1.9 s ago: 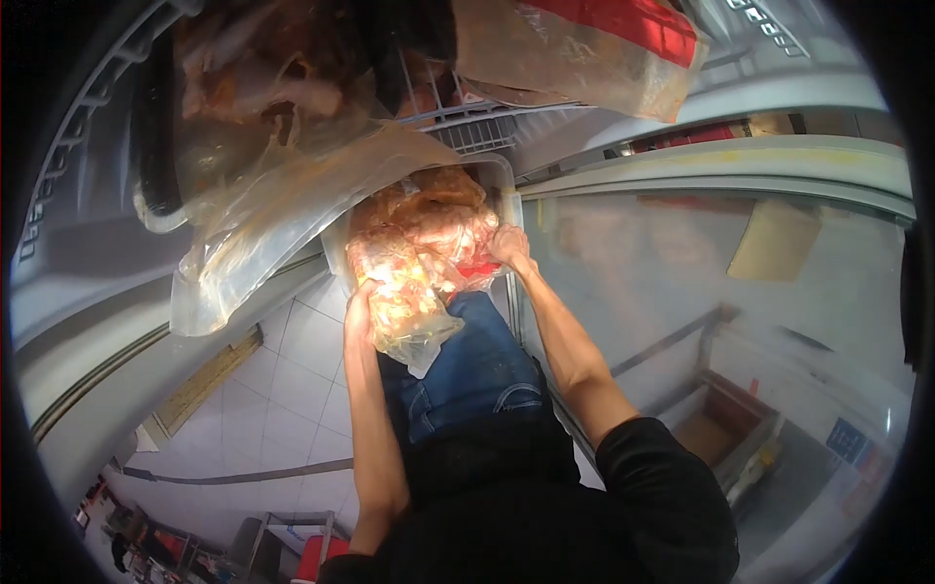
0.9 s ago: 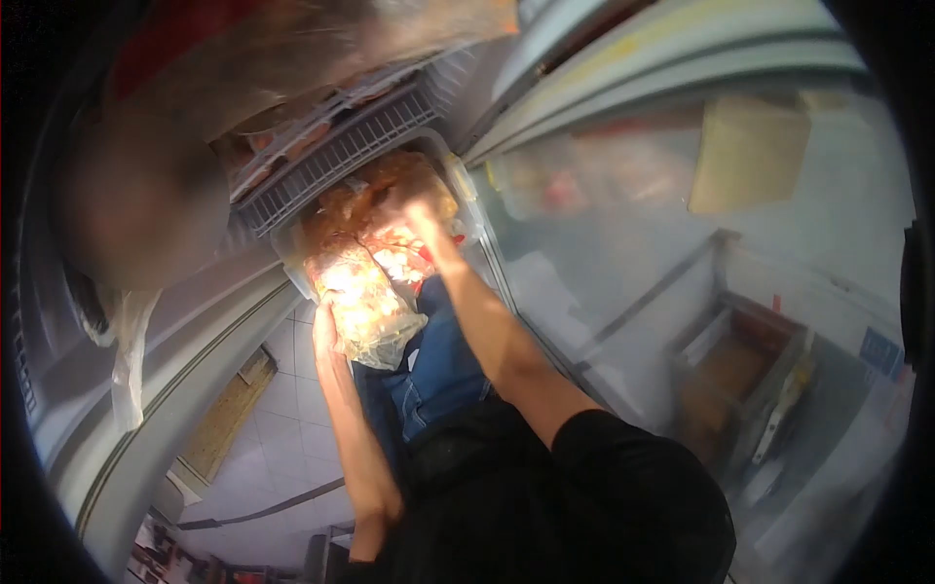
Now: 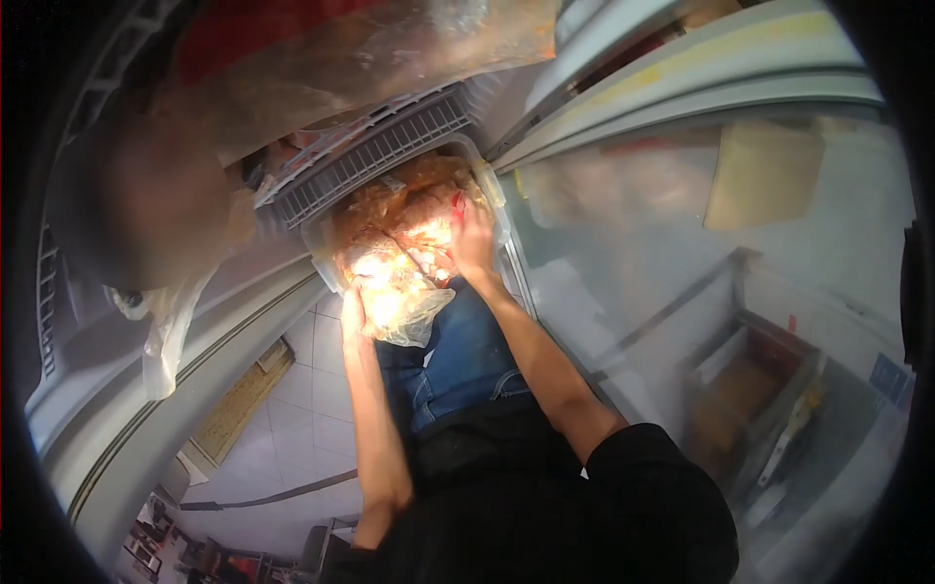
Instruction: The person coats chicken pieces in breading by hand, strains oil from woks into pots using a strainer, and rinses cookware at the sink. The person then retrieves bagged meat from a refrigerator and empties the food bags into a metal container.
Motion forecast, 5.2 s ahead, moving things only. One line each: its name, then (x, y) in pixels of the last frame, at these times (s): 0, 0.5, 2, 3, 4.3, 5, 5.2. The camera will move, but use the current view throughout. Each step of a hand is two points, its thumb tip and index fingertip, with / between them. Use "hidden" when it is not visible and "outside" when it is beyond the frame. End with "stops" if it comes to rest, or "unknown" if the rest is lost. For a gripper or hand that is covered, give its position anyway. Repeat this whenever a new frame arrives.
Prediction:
translucent plastic tub: (408, 226) (400, 235) (402, 264) (380, 245) (422, 209) (416, 209) (412, 199)
clear bag of orange marinated meat: (387, 285) (387, 285) (449, 225) (425, 230) (489, 379) (507, 479) (493, 485)
meat bag with red band: (438, 226) (424, 233) (366, 285) (366, 285) (366, 285) hidden hidden
left hand: (368, 273)/(376, 268) (363, 263)/(373, 258) (375, 254)/(373, 253) (361, 321)/(340, 291) (381, 282)/(378, 248) (398, 217)/(400, 187) (399, 255)/(414, 227)
right hand: (460, 205)/(470, 195) (466, 192)/(471, 182) (434, 178)/(448, 208) (497, 139)/(496, 146) (524, 418)/(514, 437) (530, 501)/(522, 496) (526, 513)/(517, 507)

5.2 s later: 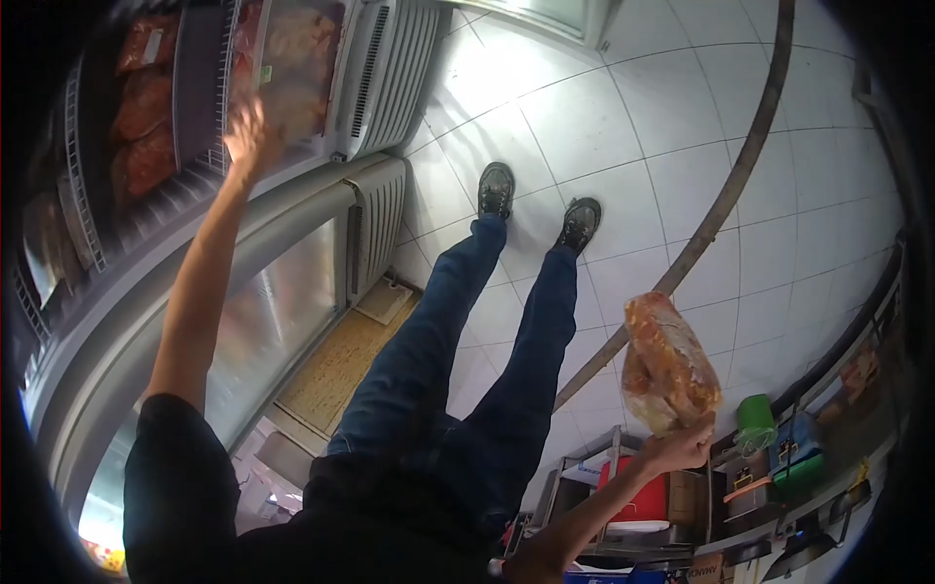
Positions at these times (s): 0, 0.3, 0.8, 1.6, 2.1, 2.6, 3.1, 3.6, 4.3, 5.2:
clear bag of orange marinated meat: (668, 365) (710, 419) (860, 410) hidden hidden hidden hidden hidden hidden hidden
glass refrigerator door: (548, 18) (548, 18) (126, 133) hidden hidden hidden hidden hidden hidden hidden
left hand: (287, 121)/(266, 90) (664, 325)/(738, 274) (545, 66)/(510, 56) unknown
right hand: (715, 414)/(700, 402) (734, 464)/(708, 475) unknown

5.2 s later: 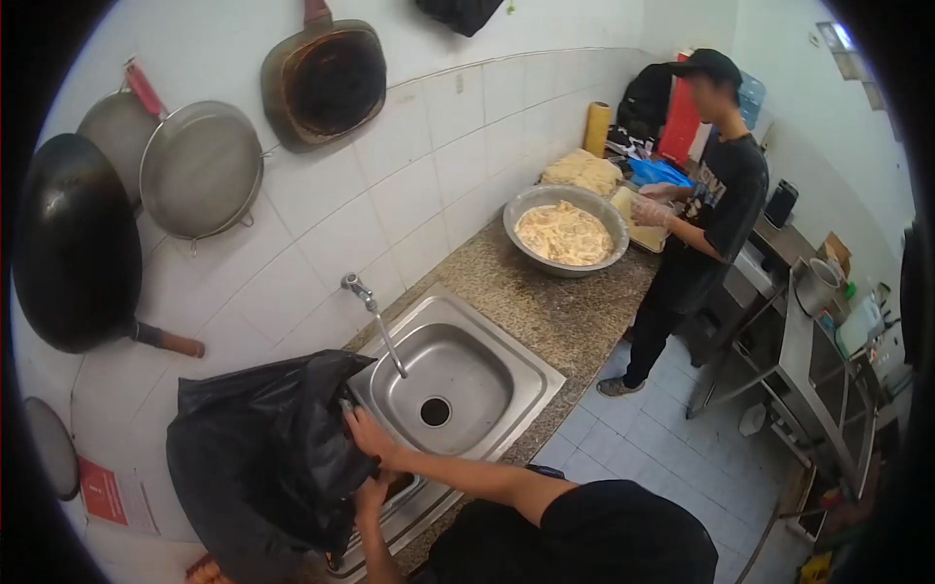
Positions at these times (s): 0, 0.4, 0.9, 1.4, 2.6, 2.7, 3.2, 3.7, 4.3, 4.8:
clear bag of orange marinated meat: (382, 437) (347, 441) (358, 430) (354, 461) (343, 452) (335, 449) (357, 459) (359, 479) stops
large black plastic bag: (263, 453) (247, 474) stops
labeled bag of yellow food: (363, 488) (362, 487) (358, 479) (300, 472) (272, 485) (279, 471) (320, 456) (323, 436) (317, 507) outside
left hand: (384, 464)/(371, 462) (350, 454)/(345, 445) (372, 490)/(327, 475) (320, 473)/(311, 470) (288, 489)/(266, 484) (293, 477)/(272, 471) (314, 460)/(307, 451) (351, 496)/(345, 490) outside outside
right hand: (351, 427)/(344, 410) (366, 473)/(362, 451) (333, 463)/(327, 420) (336, 475)/(334, 443) (357, 487)/(318, 444) (327, 500)/(292, 451) (318, 457)/(313, 425) (312, 424)/(304, 396) (310, 484)/(300, 465) outside

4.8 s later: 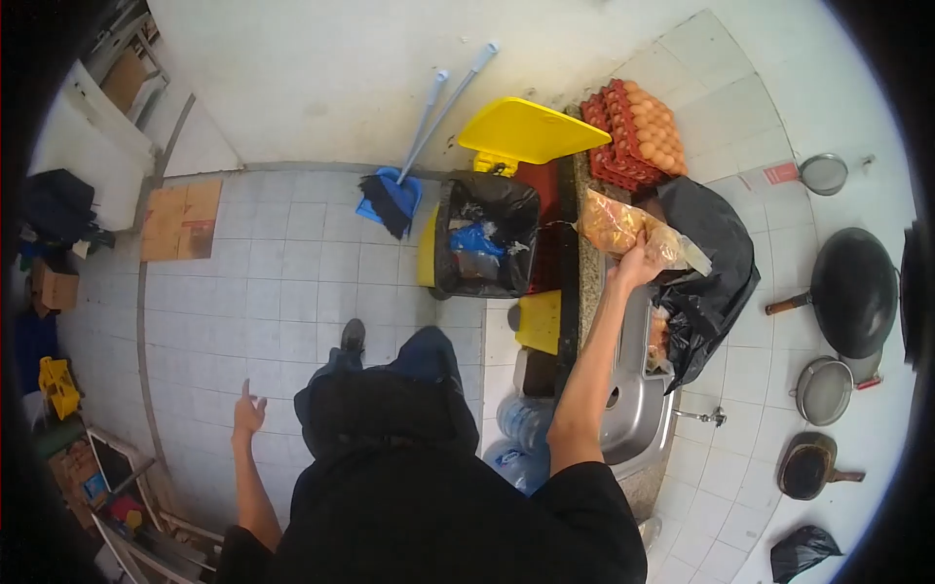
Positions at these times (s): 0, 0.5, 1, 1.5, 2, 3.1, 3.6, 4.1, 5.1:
labeled bag of yellow food: (631, 231) (577, 230) (547, 220) (364, 130) (143, 91) outside outside outside outside
left hand: (266, 395)/(247, 370) (531, 179)/(537, 204) (575, 228)/(573, 206) (183, 253)/(181, 249) (112, 160)/(118, 162) outside outside/(198, 1) outside outside
right hand: (643, 227)/(657, 228) (592, 232)/(597, 228) (578, 233)/(554, 204) (376, 127)/(357, 113) (151, 75)/(140, 86) outside outside outside outside

